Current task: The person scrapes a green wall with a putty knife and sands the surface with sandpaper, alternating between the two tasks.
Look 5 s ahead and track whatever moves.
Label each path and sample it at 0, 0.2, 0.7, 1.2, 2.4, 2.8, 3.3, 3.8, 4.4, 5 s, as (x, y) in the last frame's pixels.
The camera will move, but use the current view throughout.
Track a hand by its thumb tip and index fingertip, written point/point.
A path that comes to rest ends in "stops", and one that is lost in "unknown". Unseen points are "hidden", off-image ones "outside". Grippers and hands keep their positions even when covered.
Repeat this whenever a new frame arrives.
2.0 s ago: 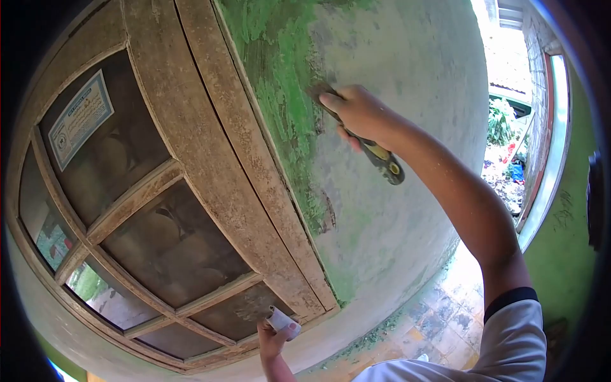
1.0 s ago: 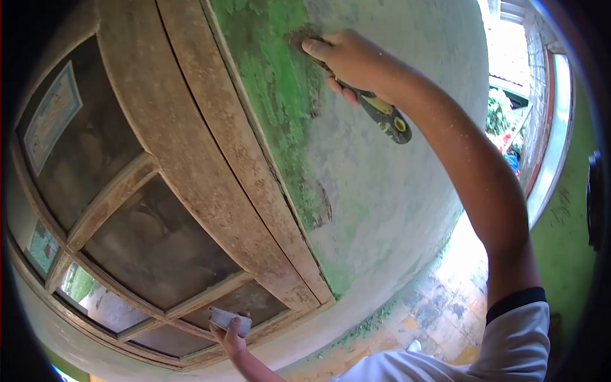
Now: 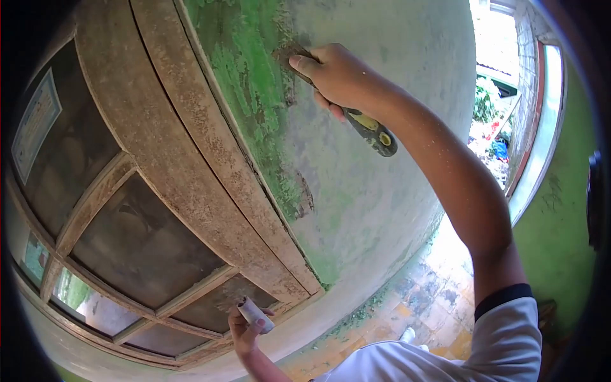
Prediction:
putty knife with black and yellow handle: (340, 101) (342, 108) (334, 114) (325, 75) (349, 96) (354, 103) (367, 271) (382, 267) (425, 93) (337, 17)
rolled piece of sandpaper: (255, 315) (265, 318) (274, 330) (267, 336) (280, 325) (310, 319) (358, 319) (370, 289) (373, 303) (273, 327)
left hand: (260, 321)/(251, 306) (271, 326)/(266, 314) (280, 338)/(278, 331) (274, 344)/(272, 333) (286, 334)/(286, 318) (315, 326)/(318, 317) (352, 301)/(355, 306) (353, 278)/(367, 279) (360, 289)/(369, 301) (251, 316)/(267, 328)
right hand: (295, 63)/(309, 82) (296, 65)/(309, 86) (289, 68)/(297, 87) (272, 32)/(283, 52) (295, 61)/(312, 76) (292, 67)/(310, 86) (352, 271)/(348, 263) (403, 246)/(377, 245) (473, 75)/(439, 73) outside/(357, 1)

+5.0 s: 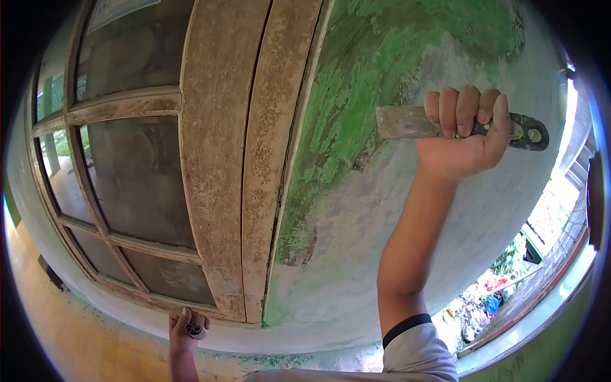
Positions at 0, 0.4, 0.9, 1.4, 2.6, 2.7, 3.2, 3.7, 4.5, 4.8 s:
putty knife with black and yellow handle: (463, 127) (473, 139) (460, 138) (478, 168) (478, 178) (451, 149) (464, 171) (472, 185) (466, 187) (463, 179)
rolled piece of sandpaper: (196, 330) (194, 322) (188, 295) (193, 283) stops
left hand: (184, 309)/(190, 327) (184, 300)/(191, 319) (175, 272)/(181, 290) (183, 261)/(188, 272) (180, 262)/(186, 268) (183, 262)/(187, 270) (181, 262)/(185, 270) (182, 261)/(187, 269) (180, 262)/(183, 270) (184, 264)/(181, 272)
right hand: (518, 114)/(490, 126) (509, 116)/(496, 141) (492, 114)/(477, 139) (523, 164)/(502, 177) (529, 185)/(507, 202) (495, 142)/(479, 160) (500, 169)/(481, 184) (506, 178)/(489, 188) (515, 192)/(489, 210) (489, 161)/(470, 180)

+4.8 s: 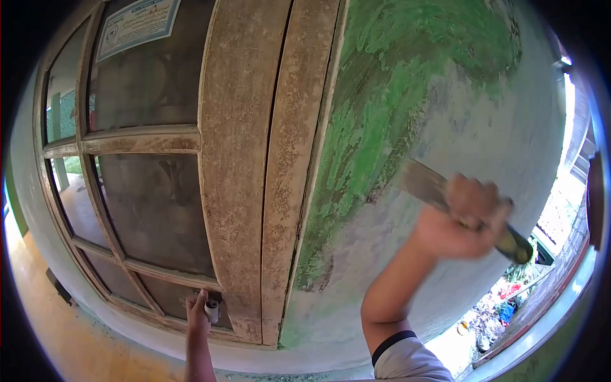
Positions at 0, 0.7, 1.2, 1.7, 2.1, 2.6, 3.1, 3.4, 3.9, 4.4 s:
putty knife with black and yellow handle: (468, 208) (461, 214) (463, 227) (466, 231) (465, 232) (449, 227) (467, 260) (458, 243) (453, 237) (463, 252)
rolled piece of sandpaper: (212, 310) (212, 310) (212, 310) (213, 310) (214, 311) (213, 311) (215, 312) (216, 315) (226, 323) (225, 330)
left hand: (202, 290)/(199, 298) (199, 288)/(203, 297) (197, 287)/(201, 297) (197, 288)/(202, 297) (202, 289)/(208, 298) (203, 290)/(208, 298) (207, 288)/(214, 296) (203, 295)/(210, 303) (215, 305)/(223, 316) (216, 310)/(221, 323)
right hand: (492, 190)/(474, 209) (502, 216)/(483, 228) (501, 231)/(491, 242) (497, 226)/(483, 234) (493, 222)/(471, 239) (467, 215)/(452, 225) (488, 266)/(471, 270) (469, 230)/(456, 236) (463, 216)/(449, 222) (465, 214)/(444, 230)

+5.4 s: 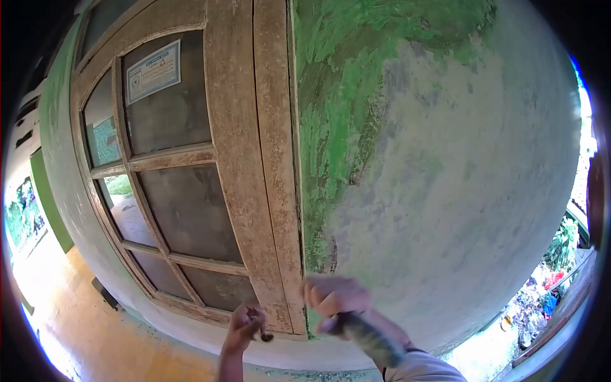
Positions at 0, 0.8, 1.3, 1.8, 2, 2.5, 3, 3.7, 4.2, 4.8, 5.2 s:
putty knife with black and yellow handle: (349, 323) (349, 351) (388, 328) (464, 208) (411, 179) (401, 181) hidden hidden hidden (408, 253) (393, 241)
rolled piece of sandpaper: (263, 330) (330, 367) (336, 373) (298, 372) (287, 372) (273, 370) (268, 369) (267, 370) (260, 374) (251, 370) (257, 366)
left hand: (260, 316)/(259, 315) (342, 360)/(327, 350) (336, 362)/(325, 349) (294, 358)/(286, 351) (283, 359)/(276, 352) (269, 357)/(263, 351) (263, 356)/(258, 350) (262, 357)/(257, 351) (253, 361)/(248, 356) (243, 358)/(239, 352) (250, 353)/(245, 347)
right hand: (320, 331)/(330, 317) (330, 365)/(341, 356) (388, 349)/(385, 335) (521, 228)/(504, 210) (457, 172)/(445, 176) (440, 168)/(424, 180) (488, 213)/(472, 220) (457, 190)/(442, 204) (416, 176)/(406, 190) (452, 243)/(429, 247) (416, 191)/(398, 206)

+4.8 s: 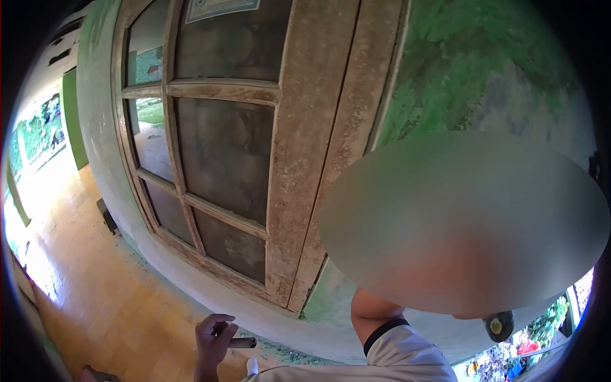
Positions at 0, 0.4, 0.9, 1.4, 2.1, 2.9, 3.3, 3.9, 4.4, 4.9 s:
putty knife with black and yellow handle: (473, 282) (464, 264) (452, 241) (463, 230) (435, 199) (441, 235) (436, 236) (422, 211) (446, 250) (445, 228)
rolled piece of sandpaper: (239, 343) (246, 340) (242, 341) (246, 340) (253, 339) stops
left hand: (235, 327)/(231, 320) (244, 325)/(240, 317) (240, 325)/(237, 318) (244, 322)/(241, 317) (251, 323)/(248, 316) (253, 321)/(250, 314) (252, 323)/(249, 316) (251, 322)/(249, 316) (258, 320)/(255, 314) (254, 318)/(251, 311)
right hand: (515, 286)/(495, 282) (497, 219)/(475, 228) (497, 267)/(469, 269) (507, 250)/(478, 252) (495, 283)/(492, 266) (489, 280)/(475, 281) (477, 282)/(462, 278) (475, 261)/(450, 251) (484, 246)/(464, 248) (491, 265)/(468, 268)

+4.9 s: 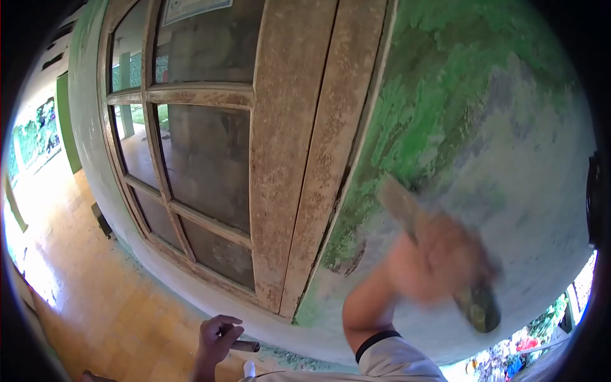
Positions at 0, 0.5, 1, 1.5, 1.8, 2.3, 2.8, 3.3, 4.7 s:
putty knife with black and yellow handle: (439, 251) (420, 234) (283, 358) (291, 352) (317, 355) (278, 317) (444, 58) (473, 75) (425, 65)
rolled piece of sandpaper: (242, 346) (245, 356) (295, 380) (322, 373) (343, 369) (369, 366) (382, 362) (392, 362) (386, 355)
left hand: (240, 329)/(238, 323) (244, 339)/(241, 333) (297, 369)/(292, 352) (305, 353)/(302, 348) (328, 356)/(323, 349) (295, 312)/(296, 287) outside/(437, 35) (505, 71)/(448, 78) (457, 52)/(415, 70)
right hand: (489, 296)/(463, 298) (452, 246)/(438, 266) (274, 372)/(278, 358) outside/(330, 373) (346, 373)/(357, 364) (378, 367)/(385, 363) (392, 364)/(397, 362) (402, 363)/(406, 360) (399, 355)/(402, 351)

